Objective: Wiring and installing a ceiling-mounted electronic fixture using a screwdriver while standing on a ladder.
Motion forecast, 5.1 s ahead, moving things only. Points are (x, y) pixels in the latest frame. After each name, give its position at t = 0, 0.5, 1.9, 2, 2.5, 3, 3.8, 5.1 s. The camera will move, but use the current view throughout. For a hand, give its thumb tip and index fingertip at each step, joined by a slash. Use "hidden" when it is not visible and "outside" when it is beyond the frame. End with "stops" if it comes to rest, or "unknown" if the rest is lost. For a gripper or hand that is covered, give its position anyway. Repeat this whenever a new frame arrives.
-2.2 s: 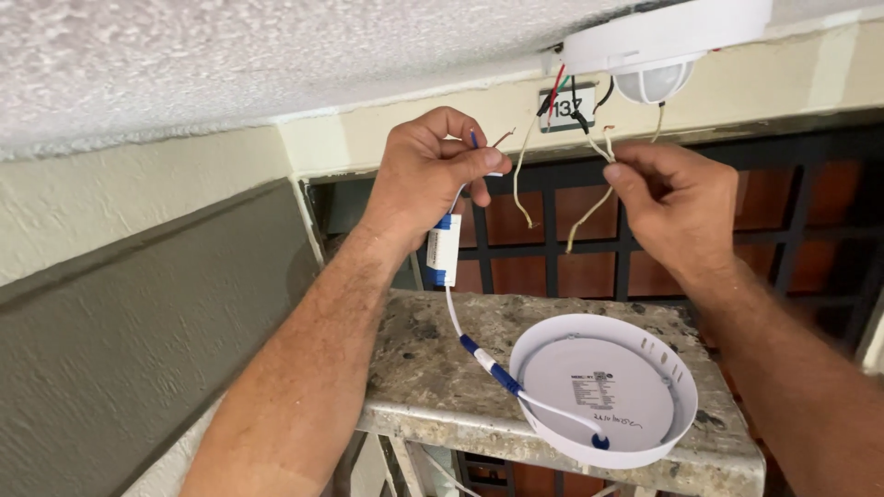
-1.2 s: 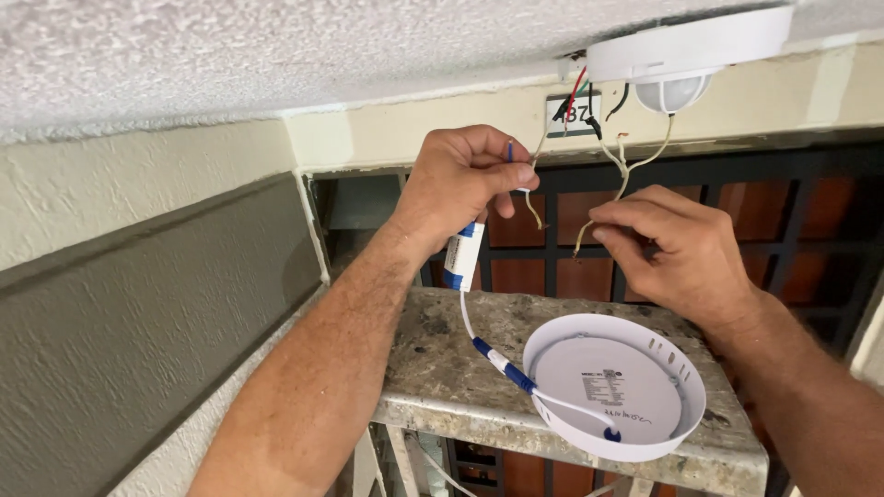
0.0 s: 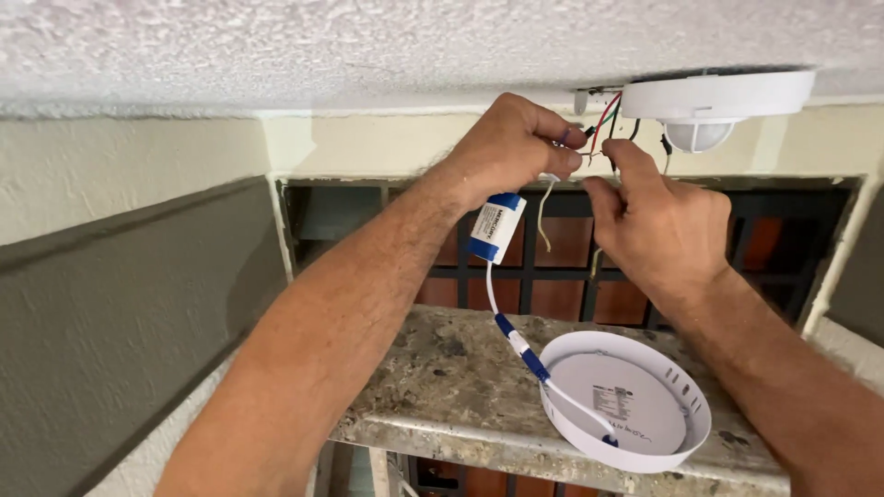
white and blue LED driver with cable: (496, 228) (497, 226) (516, 229) stops
forked cream wire: (608, 160) (584, 160) (602, 159) (603, 155) (613, 148) (609, 146) (605, 145) (608, 161)
left hand: (582, 162)/(584, 144) (574, 159)/(593, 145) (602, 140)/(608, 141) (601, 137)/(607, 135) (599, 132)/(607, 129) (600, 127)/(607, 124) (601, 139)/(611, 131) (603, 139)/(614, 132)
right hand: (597, 177)/(614, 146) (590, 164)/(602, 156) (617, 143)/(600, 167) (626, 137)/(599, 162) (625, 140)/(636, 155) (658, 139)/(640, 162) (613, 143)/(594, 175) (613, 140)/(590, 166)

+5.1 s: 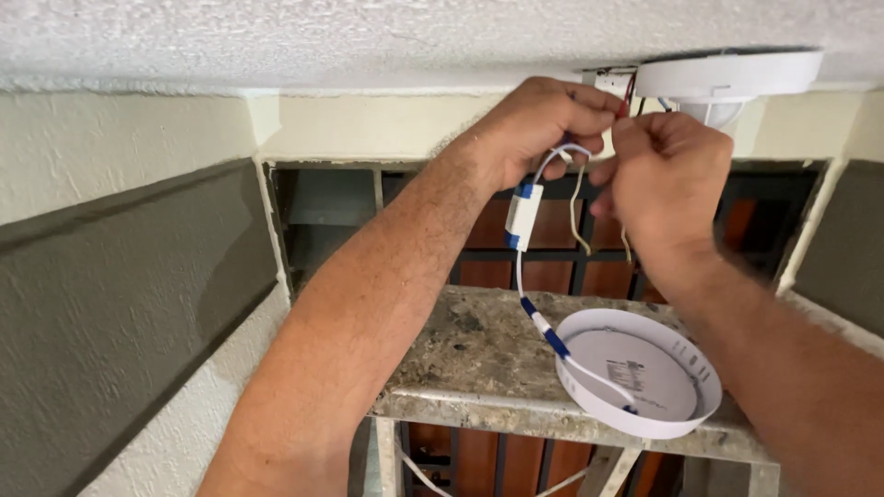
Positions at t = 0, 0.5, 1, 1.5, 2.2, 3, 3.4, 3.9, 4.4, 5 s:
white and blue LED driver with cable: (522, 215) (521, 215) (520, 216) (516, 221) (527, 243) (537, 252) (541, 253) (533, 256) (545, 254) (550, 254)
forked cream wire: (617, 145) (628, 206) (619, 222) (640, 184) (651, 187) (664, 183) (667, 180) (662, 172) (674, 191) (662, 189)
left hand: (614, 122)/(623, 116) (604, 118)/(622, 111) (610, 123)/(615, 119) (580, 145)/(582, 132) (609, 171)/(616, 173) (626, 190)/(638, 212) (640, 195)/(647, 198) (619, 184)/(631, 196) (651, 184)/(648, 182) (656, 197)/(661, 188)
right hand: (623, 123)/(600, 150) (667, 125)/(634, 119) (642, 132)/(644, 144) (635, 255)/(628, 226) (616, 234)/(623, 223) (641, 206)/(643, 198) (661, 200)/(665, 196) (654, 193)/(637, 195) (658, 218)/(669, 212) (629, 217)/(643, 216)

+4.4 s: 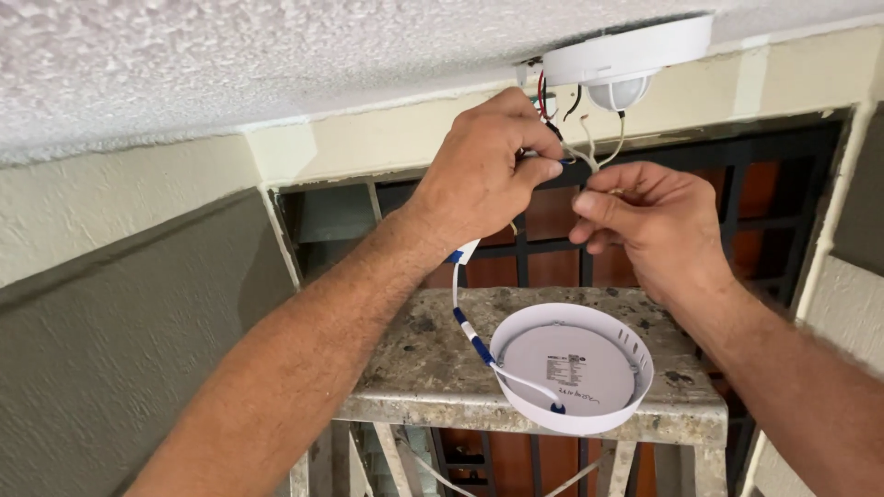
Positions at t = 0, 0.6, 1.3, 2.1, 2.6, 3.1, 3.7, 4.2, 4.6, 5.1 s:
white and blue LED driver with cable: (467, 244) (469, 244) (467, 240) (459, 244) (456, 244) (452, 248) (455, 246) (455, 249) (462, 253) (491, 238)
forked cream wire: (595, 167) (586, 166) (580, 179) (569, 187) (584, 178) (584, 172) (587, 178) (584, 178) (590, 170) (592, 176)
left hand: (559, 165)/(557, 163) (563, 177)/(568, 168) (567, 177)/(571, 171) (565, 198)/(563, 191) (572, 195)/(565, 202) (561, 204)/(560, 203) (571, 201)/(568, 207) (570, 197)/(559, 205) (568, 198)/(562, 207) (524, 178)/(518, 153)
right hand: (577, 197)/(589, 189) (550, 199)/(569, 196) (587, 175)/(578, 142) (582, 183)/(594, 189) (601, 183)/(608, 160) (585, 193)/(593, 200) (597, 187)/(593, 188) (574, 200)/(583, 233) (595, 196)/(581, 205) (600, 200)/(595, 201)

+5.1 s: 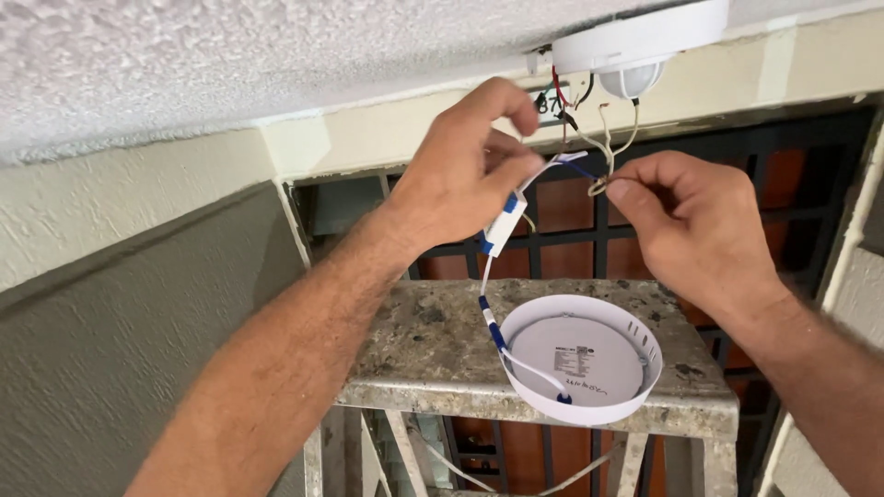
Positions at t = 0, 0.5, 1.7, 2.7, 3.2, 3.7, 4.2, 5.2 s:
forked cream wire: (609, 160) (610, 149) (613, 149) (611, 144) (605, 144) (597, 150) stops
single cream wire with black tape: (530, 224) (521, 147) (504, 132) (527, 102) (543, 105) stops
left hand: (538, 163)/(531, 137) (486, 192)/(538, 177) (514, 165)/(524, 151) (523, 118)/(535, 109) (519, 115)/(538, 111) (517, 111)/(535, 107) (513, 108)/(533, 106) (507, 110)/(530, 108)
right hand: (617, 185)/(611, 186) (621, 190)/(618, 184) (626, 140)/(631, 116) (612, 125)/(614, 118) (611, 132)/(608, 125) (591, 130)/(588, 124) stops

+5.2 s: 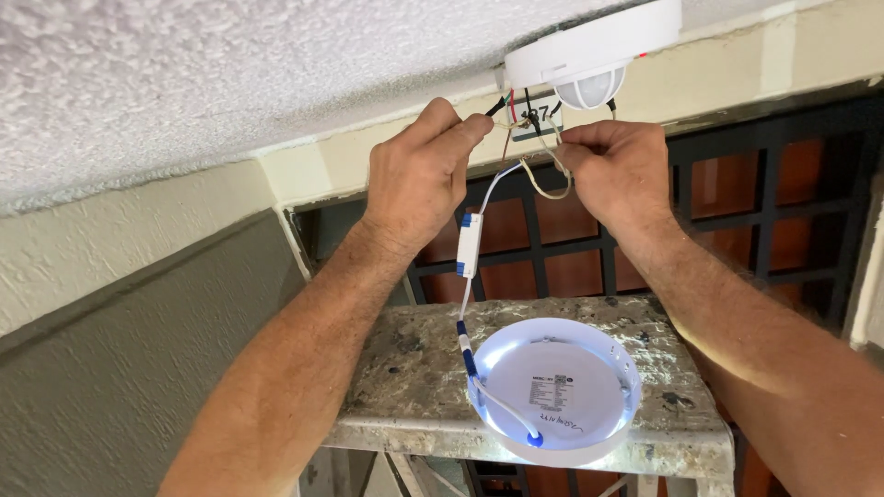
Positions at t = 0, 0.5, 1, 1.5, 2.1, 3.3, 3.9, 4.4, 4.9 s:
forked cream wire: (565, 166) (567, 167) (570, 166) (584, 165) (592, 163) (593, 159) (585, 154) (557, 148) (546, 143)
single cream wire with black tape: (493, 123) (495, 122) (495, 122) (464, 130) (463, 129) (493, 101) (486, 89) stops
red wire: (512, 106) (512, 106) (512, 106) (512, 106) (512, 106) (510, 103) (509, 100) (501, 104) (496, 100)
left hand: (465, 131)/(488, 127) (468, 130)/(490, 127) (473, 132)/(493, 129) (458, 137)/(464, 126) (449, 139)/(463, 140) (514, 137)/(526, 130) (504, 127)/(515, 124) stops
right hand: (561, 145)/(559, 139) (562, 147)/(560, 139) (566, 147)/(565, 139) (574, 149)/(582, 140) (584, 149)/(589, 141) (587, 146)/(589, 137) (578, 138)/(573, 133) (562, 133)/(559, 134) (562, 130)/(550, 132)

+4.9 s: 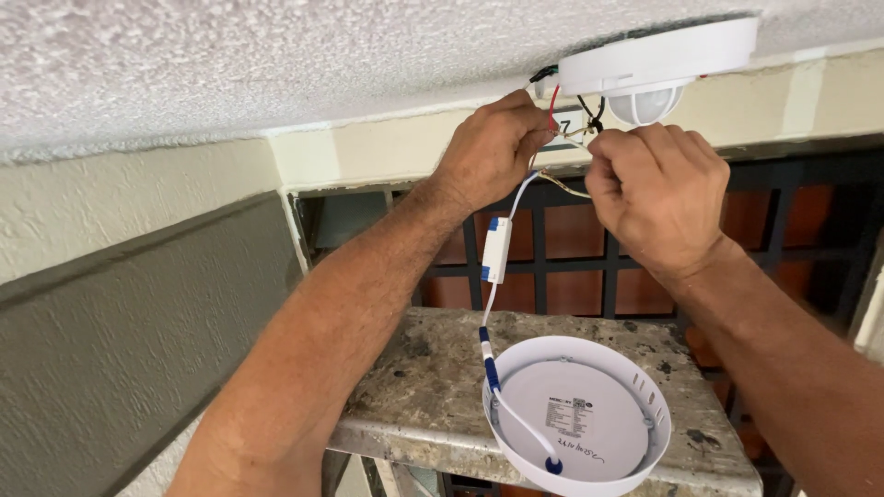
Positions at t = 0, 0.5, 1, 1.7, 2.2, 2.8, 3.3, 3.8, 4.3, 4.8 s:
single cream wire with black tape: (529, 91) (527, 92) (529, 93) (553, 135) (559, 134) (554, 146) stops
right hand: (613, 147)/(601, 148) (592, 142)/(591, 148) (584, 148)/(583, 146) (601, 160)/(598, 157) (604, 162)/(598, 159) (609, 166)/(606, 158) (609, 166)/(607, 161) stops

